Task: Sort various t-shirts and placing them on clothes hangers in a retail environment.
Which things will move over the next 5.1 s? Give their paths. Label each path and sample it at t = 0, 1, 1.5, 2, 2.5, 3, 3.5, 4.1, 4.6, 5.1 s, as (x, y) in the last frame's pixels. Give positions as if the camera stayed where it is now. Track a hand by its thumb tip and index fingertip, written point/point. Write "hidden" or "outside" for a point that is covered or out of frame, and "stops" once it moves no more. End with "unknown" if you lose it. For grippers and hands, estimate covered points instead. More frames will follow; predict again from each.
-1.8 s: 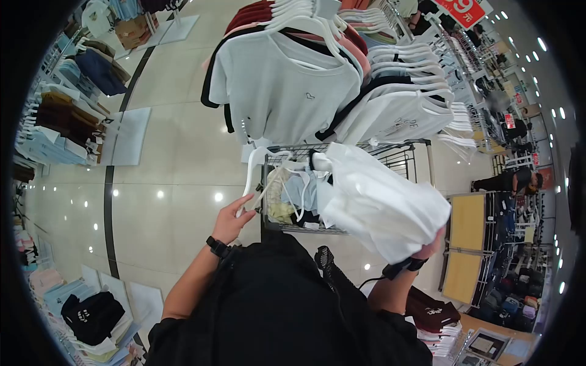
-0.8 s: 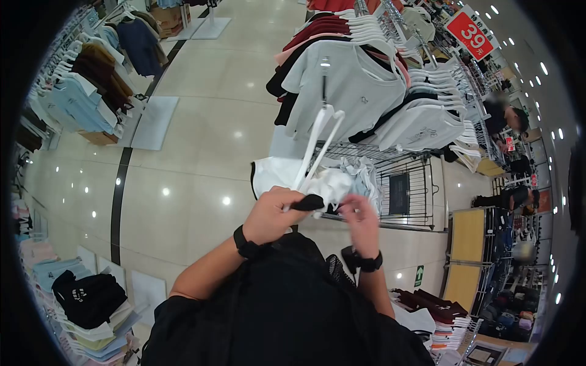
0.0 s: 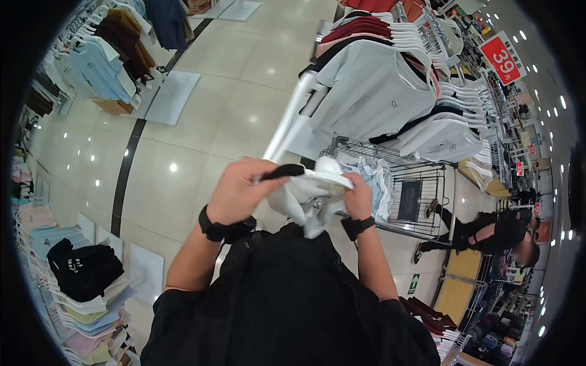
white t-shirt with black trim: (309, 194) (295, 142) (314, 137) (309, 158) (294, 158) (296, 150) (304, 163) (324, 153) (316, 113) (327, 148)
white plastic hanger: (291, 114) (267, 76) (264, 71) (276, 63) (270, 73) (255, 65) (240, 112) (266, 129) (287, 137) (318, 155)
left hand: (283, 177)/(284, 169) (305, 129)/(310, 118) (306, 135)/(310, 118) (313, 148)/(317, 130) (310, 156)/(306, 149) (301, 145)/(302, 129) (241, 155)/(244, 146) (219, 179)/(226, 173) (243, 186)/(250, 179) (266, 188)/(272, 179)
right hand: (353, 184)/(347, 175) (251, 223)/(249, 201) (275, 207)/(276, 198) (317, 170)/(316, 156) (287, 206)/(288, 178) (298, 173)/(299, 175) (358, 160)/(354, 151) (375, 141)/(358, 120) (359, 115)/(371, 90) (376, 132)/(378, 118)

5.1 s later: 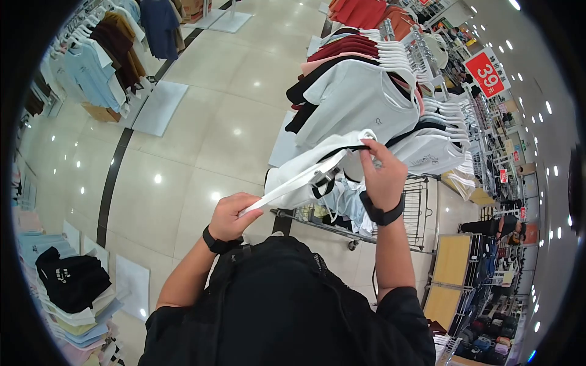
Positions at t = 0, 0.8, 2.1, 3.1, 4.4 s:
white t-shirt with black trim: (316, 169) (316, 201) (317, 210) (466, 166) (411, 145)
white plastic hanger: (307, 176) (309, 185) (312, 198) (468, 145) (456, 135)
left hand: (258, 206)/(263, 198) (262, 196)/(271, 194) (260, 191)/(261, 181) (442, 141)/(440, 135) (312, 184)/(309, 185)
right hand: (362, 154)/(364, 141) (340, 180)/(341, 169) (350, 202)/(349, 197) (415, 212)/(412, 210) (397, 142)/(397, 135)

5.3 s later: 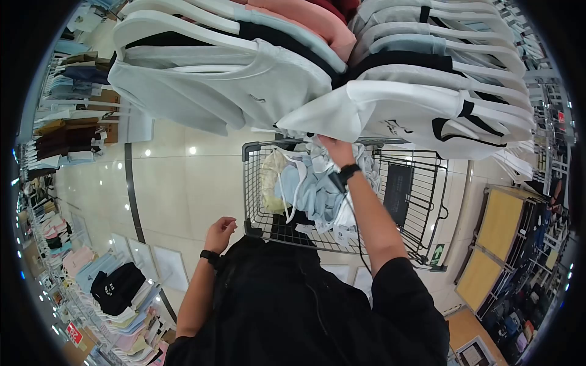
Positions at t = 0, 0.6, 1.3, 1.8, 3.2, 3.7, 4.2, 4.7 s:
white plastic hanger: (295, 185) (293, 182) (277, 200) (268, 200) (166, 239) (173, 222) (174, 235) (178, 242)
light blue t-shirt: (313, 190) (313, 190) (313, 190) (316, 191) (157, 231) (157, 289) (150, 273) (153, 284)
left hand: (233, 221)/(234, 219) (234, 234)/(234, 232) (273, 238)/(264, 209) (250, 236)/(257, 232) (154, 258)/(157, 257) (158, 252)/(167, 252) (159, 284)/(166, 277) (160, 294)/(163, 289)
right hand: (321, 137)/(323, 126) (290, 191)/(296, 193) (261, 224)/(261, 226) (334, 201)/(341, 201) (244, 270)/(245, 266) (182, 306)/(178, 303) (197, 288)/(191, 285) (199, 302)/(190, 283)

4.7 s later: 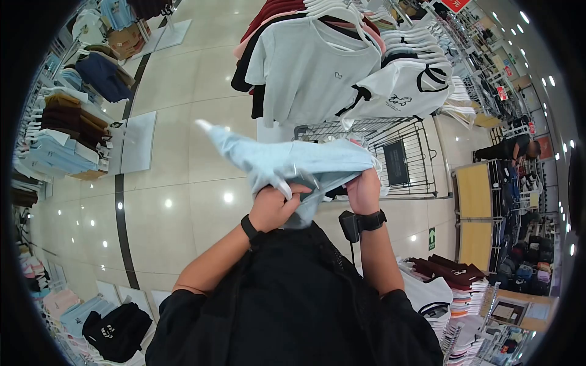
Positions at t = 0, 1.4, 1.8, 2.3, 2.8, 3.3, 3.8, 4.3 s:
white plastic hanger: (275, 178) (401, 139) (444, 78) (433, 74) stops
light blue t-shirt: (302, 167) (422, 142) (443, 102) (431, 91) (399, 99) (391, 96) (405, 95) (405, 95)
left hand: (296, 194)/(301, 185) (366, 136)/(360, 130) (428, 77)/(416, 74) (402, 71)/(396, 67) (290, 165)/(289, 167) (267, 231)/(267, 234) (278, 205)/(278, 207) (278, 208)/(277, 211)
right hand: (362, 156)/(352, 142) (434, 156)/(433, 148) (452, 153)/(452, 149) (421, 158)/(420, 155) (383, 93)/(378, 94) (360, 98)/(359, 95) (349, 198)/(349, 198) (343, 207)/(350, 201)

